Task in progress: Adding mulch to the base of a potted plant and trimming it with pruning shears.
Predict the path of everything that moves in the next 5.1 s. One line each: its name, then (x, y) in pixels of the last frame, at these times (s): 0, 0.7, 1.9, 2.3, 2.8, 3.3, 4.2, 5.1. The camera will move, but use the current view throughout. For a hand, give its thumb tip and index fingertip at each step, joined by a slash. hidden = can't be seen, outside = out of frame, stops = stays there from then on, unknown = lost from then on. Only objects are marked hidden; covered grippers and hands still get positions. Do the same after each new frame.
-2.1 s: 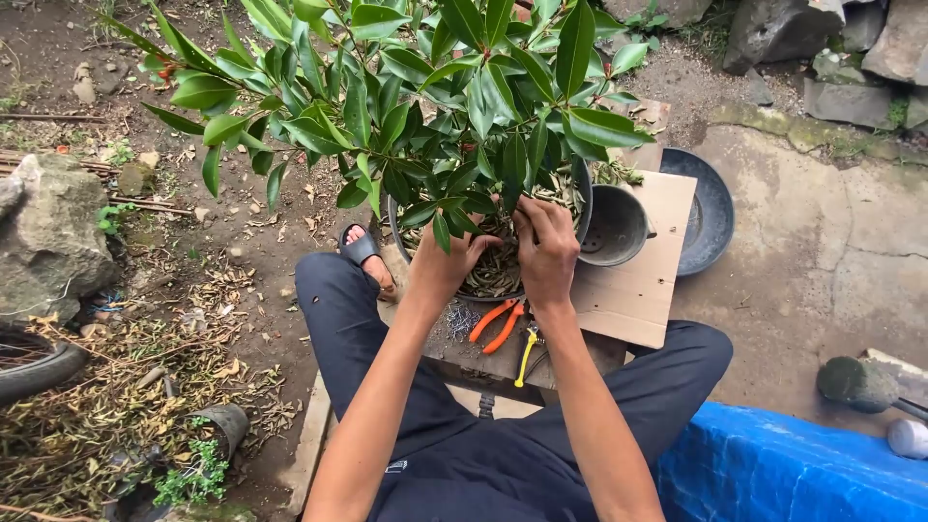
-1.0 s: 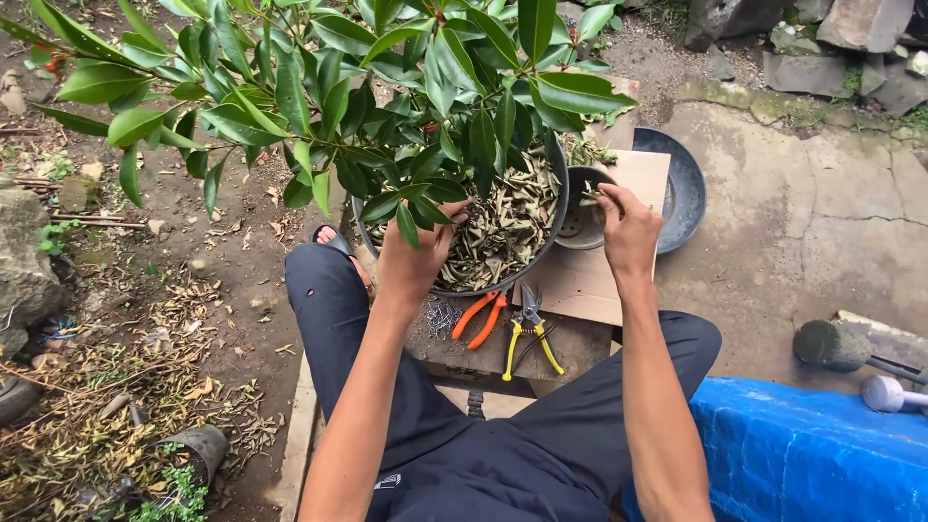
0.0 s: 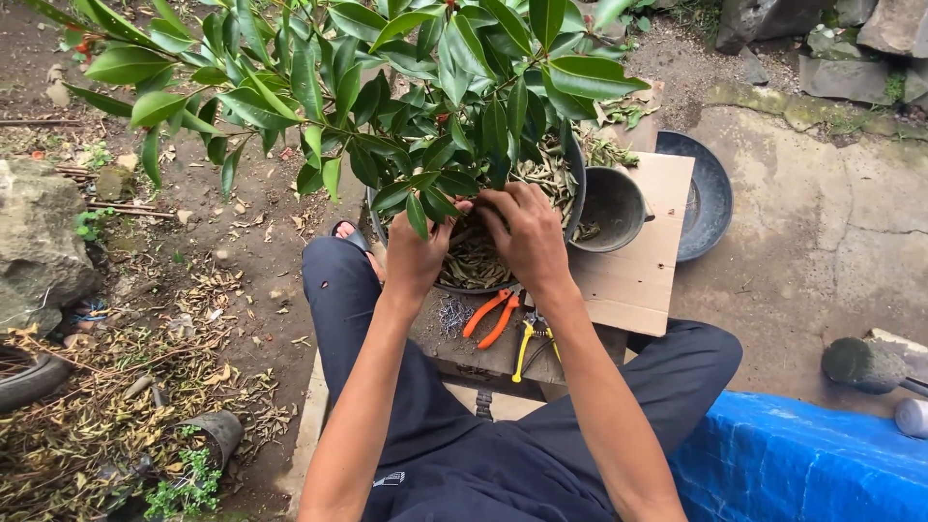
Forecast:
small dry leaf scrap: hidden hidden hidden (485, 201) (584, 185) hidden hidden hidden
left hand: (462, 207)/(469, 199) (464, 211)/(463, 190) (452, 211)/(463, 199) (471, 214)/(475, 198) (475, 215)/(473, 195) (478, 217)/(469, 203) (466, 209)/(467, 200) (457, 207)/(469, 192)
right hand: (484, 210)/(482, 193) (486, 203)/(487, 180) (491, 205)/(486, 191) (494, 204)/(490, 196) (589, 194)/(590, 184) (596, 200)/(592, 187) (479, 220)/(485, 190) (492, 211)/(492, 198)

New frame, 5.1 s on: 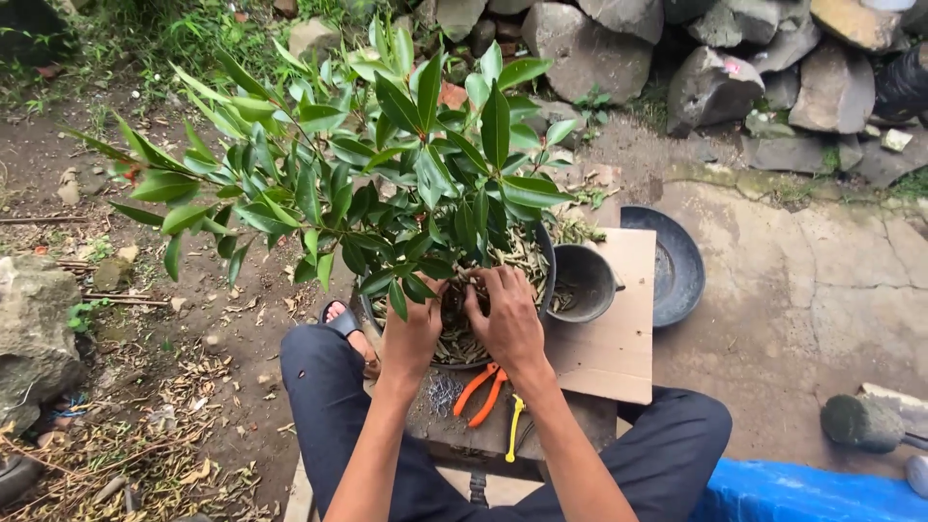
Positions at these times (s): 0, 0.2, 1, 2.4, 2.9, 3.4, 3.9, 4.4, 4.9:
right hand: (471, 290)/(470, 278) (462, 306)/(472, 277) (473, 302)/(464, 277) (460, 305)/(466, 274) (473, 290)/(476, 271) (462, 300)/(458, 266) (457, 328)/(469, 270) (459, 292)/(456, 268) (458, 285)/(463, 268)

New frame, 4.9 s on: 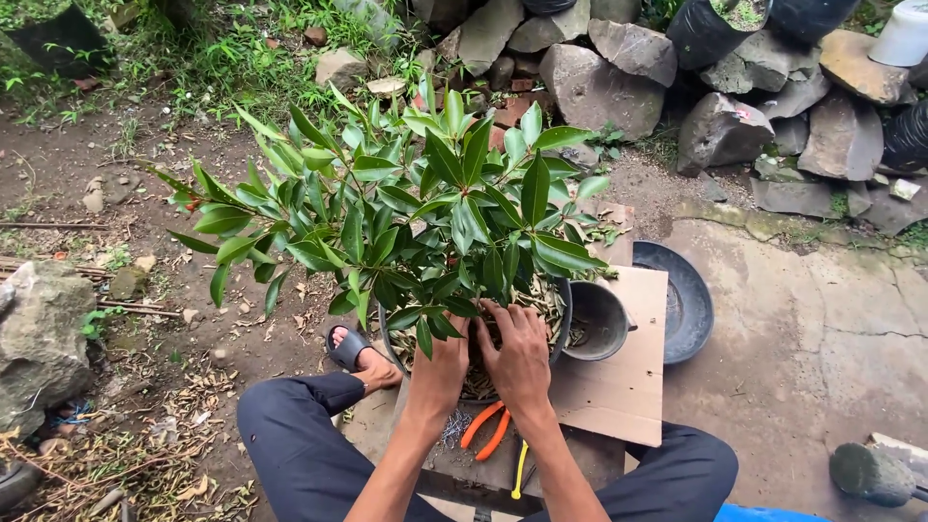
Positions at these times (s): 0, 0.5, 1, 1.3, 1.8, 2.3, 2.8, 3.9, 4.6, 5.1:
left hand: (466, 328)/(476, 299) (468, 326)/(467, 322) (465, 329)/(464, 319) (468, 347)/(455, 325) (468, 343)/(485, 317) (496, 356)/(498, 320) (476, 333)/(486, 316) (465, 349)/(467, 318) (473, 329)/(471, 317) (476, 327)/(472, 312)
right hand: (479, 319)/(484, 303) (478, 337)/(488, 309) (470, 341)/(479, 302) (468, 332)/(479, 300) (487, 324)/(482, 308) (520, 320)/(510, 305) (484, 350)/(510, 300) (496, 334)/(506, 307) (490, 329)/(487, 325) (492, 327)/(497, 324)

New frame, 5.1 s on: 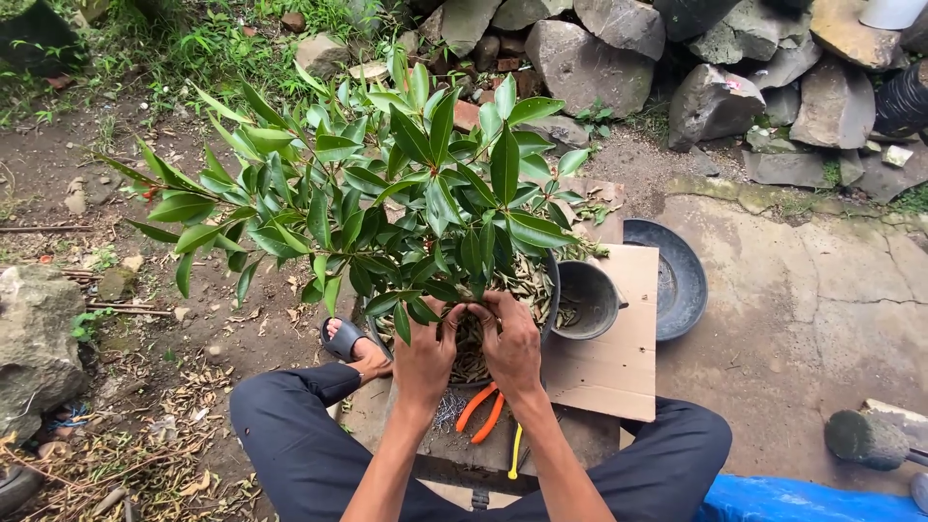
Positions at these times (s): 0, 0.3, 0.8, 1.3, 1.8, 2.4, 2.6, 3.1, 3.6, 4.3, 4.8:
small dark twig: hidden (471, 305) (467, 312) (473, 310) (578, 301) (581, 306) hidden hidden hidden hidden hidden
left hand: (459, 310)/(455, 295) (463, 312)/(463, 302) (473, 321)/(470, 301) (466, 325)/(469, 316) (491, 337)/(473, 304) (471, 320)/(474, 305) (468, 318)/(475, 306) (468, 316)/(466, 303) (456, 307)/(452, 297) (451, 309)/(429, 295) (430, 306)/(423, 295)
right hand: (477, 310)/(482, 307) (476, 305)/(475, 304) (479, 305)/(475, 304) (479, 310)/(480, 311) (584, 302)/(590, 297) (591, 305)/(588, 294) (593, 292)/(591, 280) (498, 282)/(509, 275) (472, 328)/(488, 297) (500, 276)/(505, 271) (466, 313)/(480, 295)

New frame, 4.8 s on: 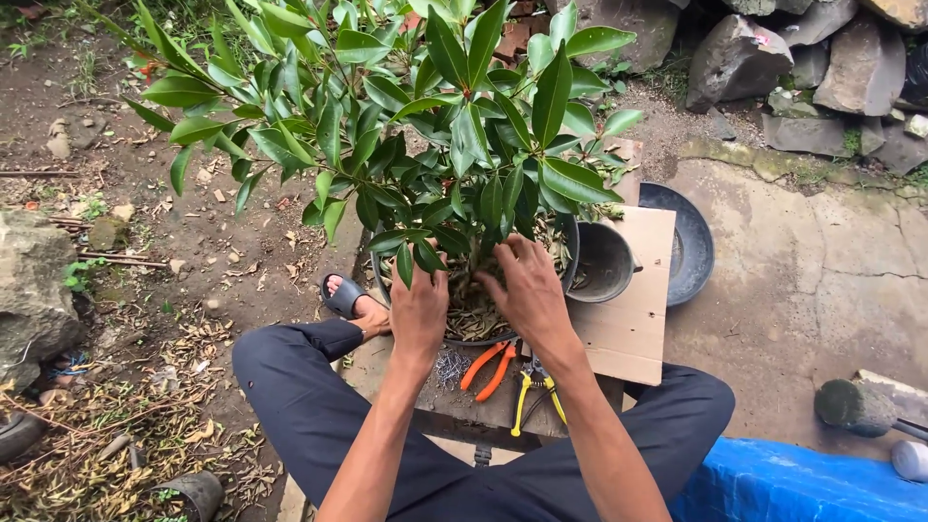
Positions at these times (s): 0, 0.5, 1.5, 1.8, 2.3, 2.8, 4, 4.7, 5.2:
yellow-handled pruning shears: (536, 381) (536, 381) (536, 377) (537, 384) (547, 396) (559, 413) (490, 294) (498, 294) (499, 287)
left hand: (442, 266)/(434, 254) (453, 263)/(448, 257) (454, 260)/(447, 255) (459, 263)/(439, 246) (459, 269)/(433, 243) (452, 262)/(429, 243) (449, 257)/(447, 250) (458, 262)/(445, 245) (447, 278)/(464, 253)
right hand: (479, 275)/(494, 257) (475, 268)/(483, 258) (521, 394)/(553, 373) (509, 409)/(570, 386) (521, 425)/(584, 396) (585, 455)/(539, 424) (501, 285)/(482, 315) (521, 290)/(476, 316) (511, 276)/(496, 315)

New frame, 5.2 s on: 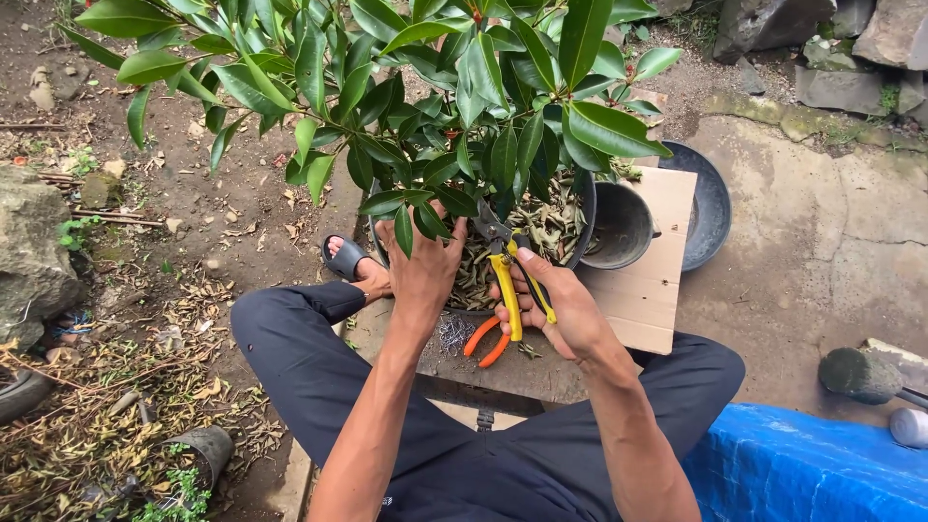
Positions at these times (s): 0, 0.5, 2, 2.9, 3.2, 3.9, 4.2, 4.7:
left hand: (448, 244)/(467, 216) (445, 248)/(468, 222) (452, 229)/(448, 222) (456, 234)/(424, 207) (451, 228)/(427, 210) (445, 221)/(438, 218) (439, 222)/(434, 221) (445, 215)/(440, 220)
right hand: (519, 244)/(501, 286) (508, 247)/(500, 290) (519, 242)/(492, 283) (519, 231)/(492, 266) (523, 243)/(504, 271) (519, 236)/(483, 272) (517, 228)/(484, 264) (514, 232)/(475, 254)

